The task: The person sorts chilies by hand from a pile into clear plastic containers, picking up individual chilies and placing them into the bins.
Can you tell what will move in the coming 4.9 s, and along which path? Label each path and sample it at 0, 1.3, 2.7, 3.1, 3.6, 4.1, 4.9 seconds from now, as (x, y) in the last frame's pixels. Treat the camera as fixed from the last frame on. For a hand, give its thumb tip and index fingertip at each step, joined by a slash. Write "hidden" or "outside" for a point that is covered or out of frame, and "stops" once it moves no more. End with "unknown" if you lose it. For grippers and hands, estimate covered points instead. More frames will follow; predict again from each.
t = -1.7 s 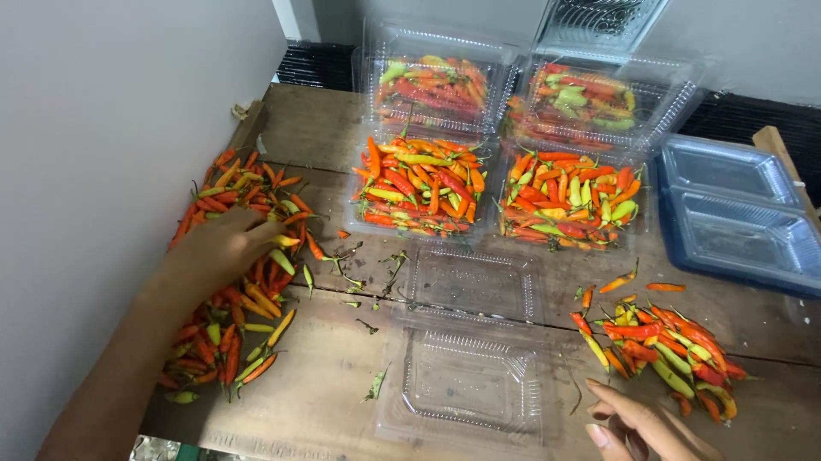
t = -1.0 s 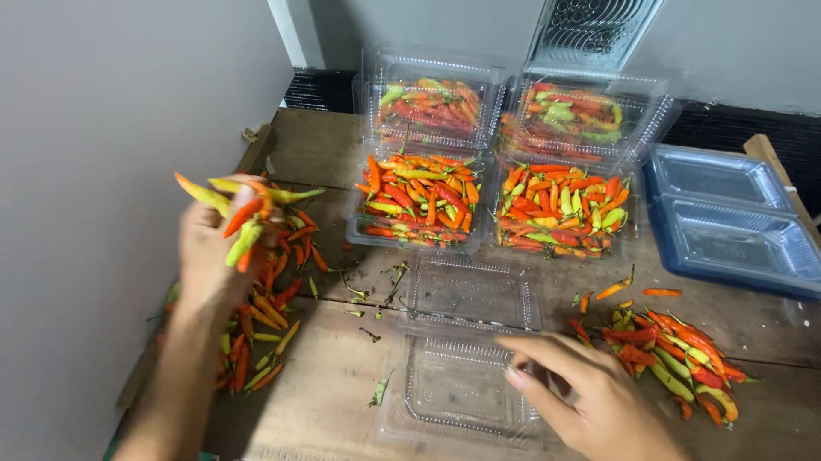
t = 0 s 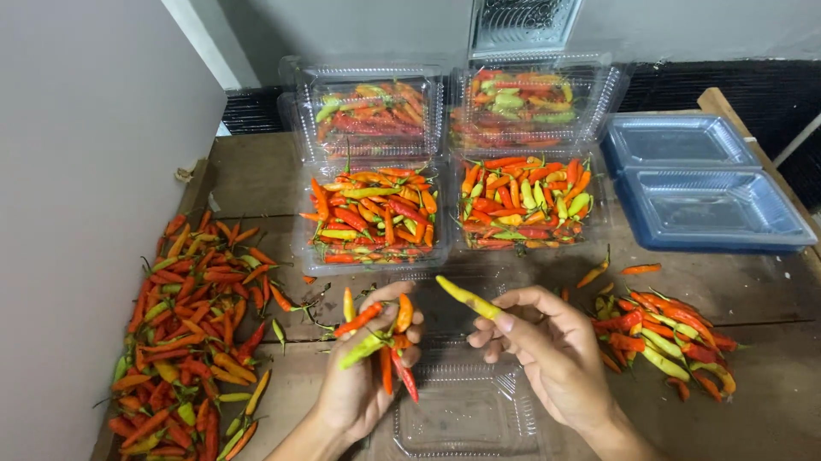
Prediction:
handful of mixed chilies: (382, 341) (372, 340) (394, 357) (375, 347) (375, 359) (419, 391) (371, 354)
long yellow chili: (468, 298) (567, 314) (431, 429) stops
small curved orange chili: (404, 312) (397, 312) (430, 336) (471, 324) (441, 406) (451, 407) (451, 407)
slim red-orange chili: (359, 320) (342, 312) (379, 327) (352, 310) (370, 310) (443, 357) (449, 382)
pale green chili: (362, 350) (357, 348) (387, 369) (361, 347) (372, 377) (410, 437) (345, 345)
yellow chili with orange tip: (349, 305) (333, 307) (368, 318) (344, 302) (356, 323) (419, 362) (337, 296)
bright red chili: (407, 378) (400, 374) (410, 394) (395, 384) (391, 398) (392, 393) (393, 386)
left hand: (393, 311)/(408, 288) (384, 319)/(399, 294) (412, 344)/(439, 313) (386, 327)/(400, 314) (400, 349)/(390, 358) (434, 392)/(435, 421) (361, 300)/(390, 314)
right hand: (502, 323)/(495, 306) (586, 355)/(570, 319) (433, 349)/(427, 342) (474, 337)/(469, 331) (426, 409)/(429, 403) (438, 378)/(430, 373) (451, 400)/(441, 378)

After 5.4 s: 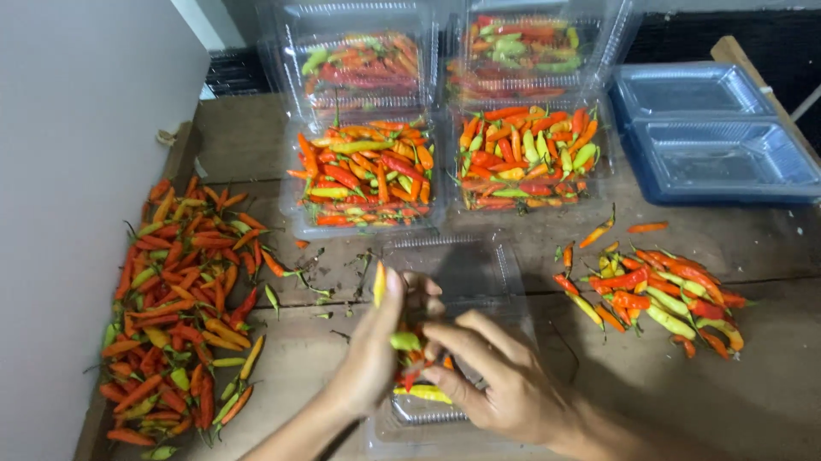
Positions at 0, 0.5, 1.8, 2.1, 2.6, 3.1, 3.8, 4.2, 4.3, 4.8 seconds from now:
handful of mixed chilies: (407, 348) (411, 352) (393, 348) (383, 347) (386, 338) (419, 369) (402, 350) (393, 340) (384, 333) (401, 343)
pale green chili: (404, 341) (487, 358) (487, 281) (466, 307) (425, 367) stops
yellow chili with orange tip: (380, 283) (376, 288) (368, 312) (383, 314) (393, 291) (448, 330) (449, 346) (445, 325) (441, 329) (428, 396)
bright red chili: hidden hidden hidden hidden (393, 366) hidden hidden (405, 374) (401, 368) (405, 379)
left hand: (392, 275)/(441, 305) (393, 286)/(449, 280) (356, 282)/(379, 339) (383, 287)/(390, 310) (387, 267)/(412, 287) (429, 318)/(456, 301) (442, 331)/(455, 319) (373, 278)/(425, 282) (359, 281)/(405, 274) (402, 328)/(415, 289)
right hand: (431, 374)/(426, 333) (482, 374)/(464, 344) (503, 298)/(463, 290) (472, 319)/(458, 319) (431, 369)/(432, 330) (451, 349)/(445, 341) (473, 333)/(441, 348) (449, 342)/(442, 333) (452, 345)/(443, 324) (433, 370)/(432, 341)

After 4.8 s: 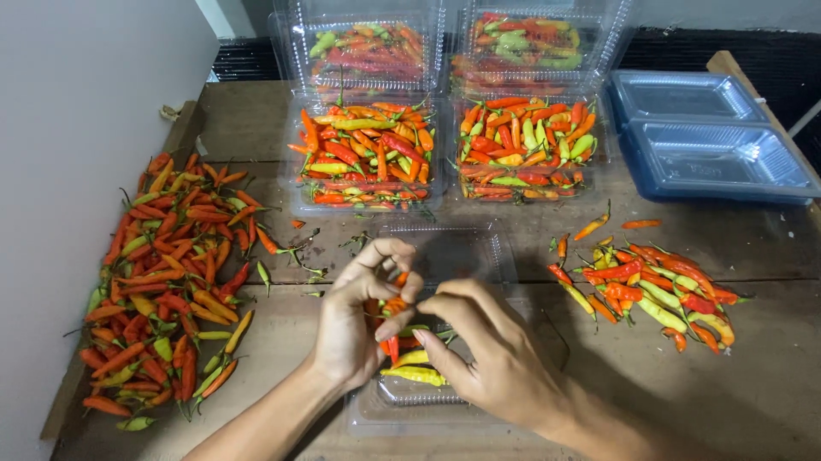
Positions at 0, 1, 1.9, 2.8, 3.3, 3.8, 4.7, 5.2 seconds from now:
plump orange chili: (398, 305) (448, 296) (473, 303) (474, 340) (475, 361) stops
short red-orange chili: hidden (400, 293) (382, 293) (412, 297) (429, 277) (427, 281) (430, 346) hidden
slender orange chili: hidden (373, 306) (368, 298) (392, 325) hidden hidden (381, 310) (448, 289)
bright red chili: (393, 347) (383, 350) (386, 329) (404, 316) (393, 344) (395, 332) (397, 311) (463, 296)
left hand: (393, 297)/(408, 258) (387, 271)/(425, 240) (390, 260)/(397, 232) (399, 261)/(411, 235) (395, 249)/(426, 250) (427, 276)/(426, 284) (360, 245)/(395, 261) (448, 308)/(444, 284)
right hand: (422, 336)/(422, 307) (454, 309)/(457, 288) (458, 304)/(456, 306) (421, 319)/(422, 322) (446, 293)/(440, 308) (438, 300)/(435, 308) (414, 353)/(385, 342) (476, 282)/(464, 271)

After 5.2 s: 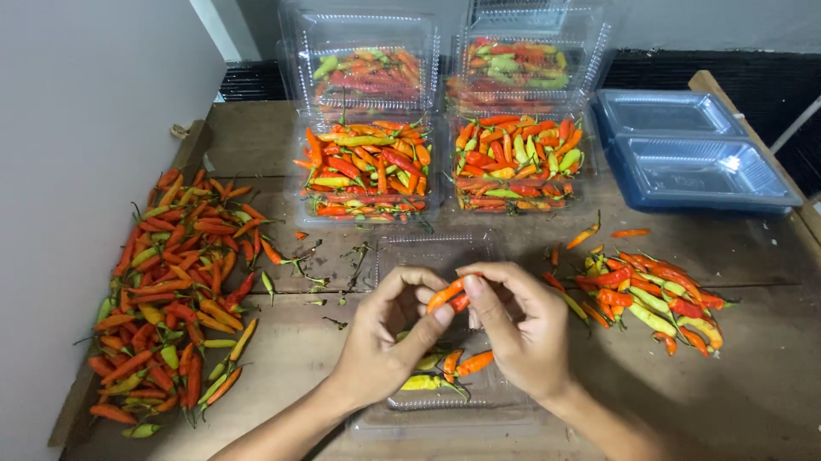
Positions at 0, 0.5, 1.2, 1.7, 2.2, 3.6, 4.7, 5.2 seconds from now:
slender orange chili: (445, 295) (436, 270) (423, 331) (419, 339) (415, 347) stops
bright red chili: (459, 302) (455, 288) (452, 287) (446, 336) (448, 342) stops
orange chili with green stem: hidden hidden hidden hidden hidden hidden (429, 245) (419, 260)
left hand: (446, 313)/(442, 290) (433, 293)/(428, 277) (411, 343)/(423, 335) (418, 356)/(414, 348) (236, 278)/(257, 244) (234, 288)/(264, 261) (433, 269)/(439, 278) (428, 279)/(429, 277)
right hand: (472, 288)/(460, 278) (457, 294)/(452, 276) (460, 303)/(460, 293) (443, 350)/(450, 349) (437, 348)/(442, 343) (435, 351)/(437, 346) (446, 322)/(430, 300) (430, 319)/(432, 299)

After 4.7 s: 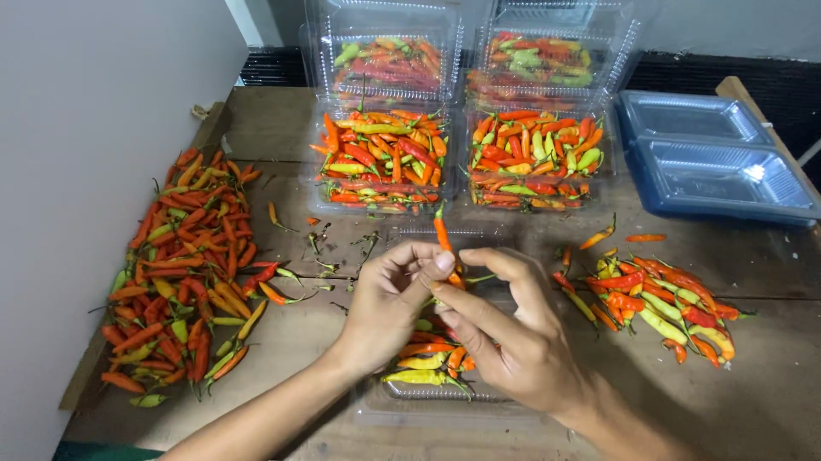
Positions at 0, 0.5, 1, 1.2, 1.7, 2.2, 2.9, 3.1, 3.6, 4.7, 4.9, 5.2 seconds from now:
short pale green chili: hidden hidden (490, 270) (494, 269) (495, 269) (515, 254) (475, 281) (468, 308) hidden (476, 327) stops
orange chili with green stem: (443, 236) (432, 250) (412, 231) (406, 234) (434, 257) (428, 282) (474, 374) stops
orange chili with long stem: hidden hidden (423, 280) (415, 284) (394, 325) (365, 342) (358, 350) (356, 351) (394, 339) (423, 283) (413, 276) (450, 301)
small orange chili: hidden hidden (426, 263) (425, 268) (439, 307) (419, 325) (431, 312) (433, 309) (440, 301) (495, 258) (496, 274) (472, 307)
left hand: (446, 259)/(450, 269) (439, 270)/(441, 268) (415, 254)/(422, 258) (410, 255)/(416, 255) (424, 272)/(438, 284) (418, 307)/(419, 320) (461, 363)/(453, 371) (414, 328)/(429, 333) (432, 293)/(439, 280) (416, 279)/(426, 262) (414, 276)/(404, 268) (458, 310)/(448, 303)
right hand: (456, 312)/(441, 289) (440, 309)/(443, 288) (505, 268)/(493, 257) (513, 261)/(504, 241) (501, 280)/(477, 242) (513, 270)/(476, 281) (469, 299)/(467, 293) (464, 320)/(478, 322) (441, 323)/(433, 294) (506, 262)/(508, 257) (502, 268)/(496, 256) (472, 309)/(464, 314)

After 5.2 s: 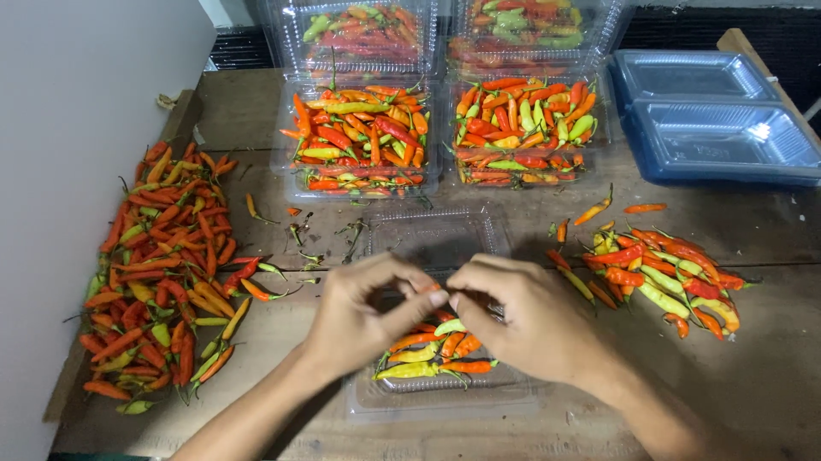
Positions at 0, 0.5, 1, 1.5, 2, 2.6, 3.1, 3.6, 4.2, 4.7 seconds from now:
orange chili with long stem: (434, 292) (431, 330) (403, 328) (400, 330) (398, 326) stops
small orange chili: (457, 297) (463, 325) (426, 335) (426, 335) hidden hidden hidden hidden hidden hidden
left hand: (442, 300)/(432, 293) (448, 349)/(442, 335) (400, 346)/(397, 332) (401, 348)/(404, 333) (408, 346)/(408, 340) (276, 334)/(308, 276) (250, 308)/(278, 269) (258, 297)/(254, 283) (270, 287)/(248, 298) (257, 285)/(243, 287)
right hand: (459, 298)/(451, 303) (472, 317)/(474, 331) (448, 351)/(462, 343) (449, 337)/(462, 336) (447, 333)/(461, 331) (441, 320)/(459, 324) stops

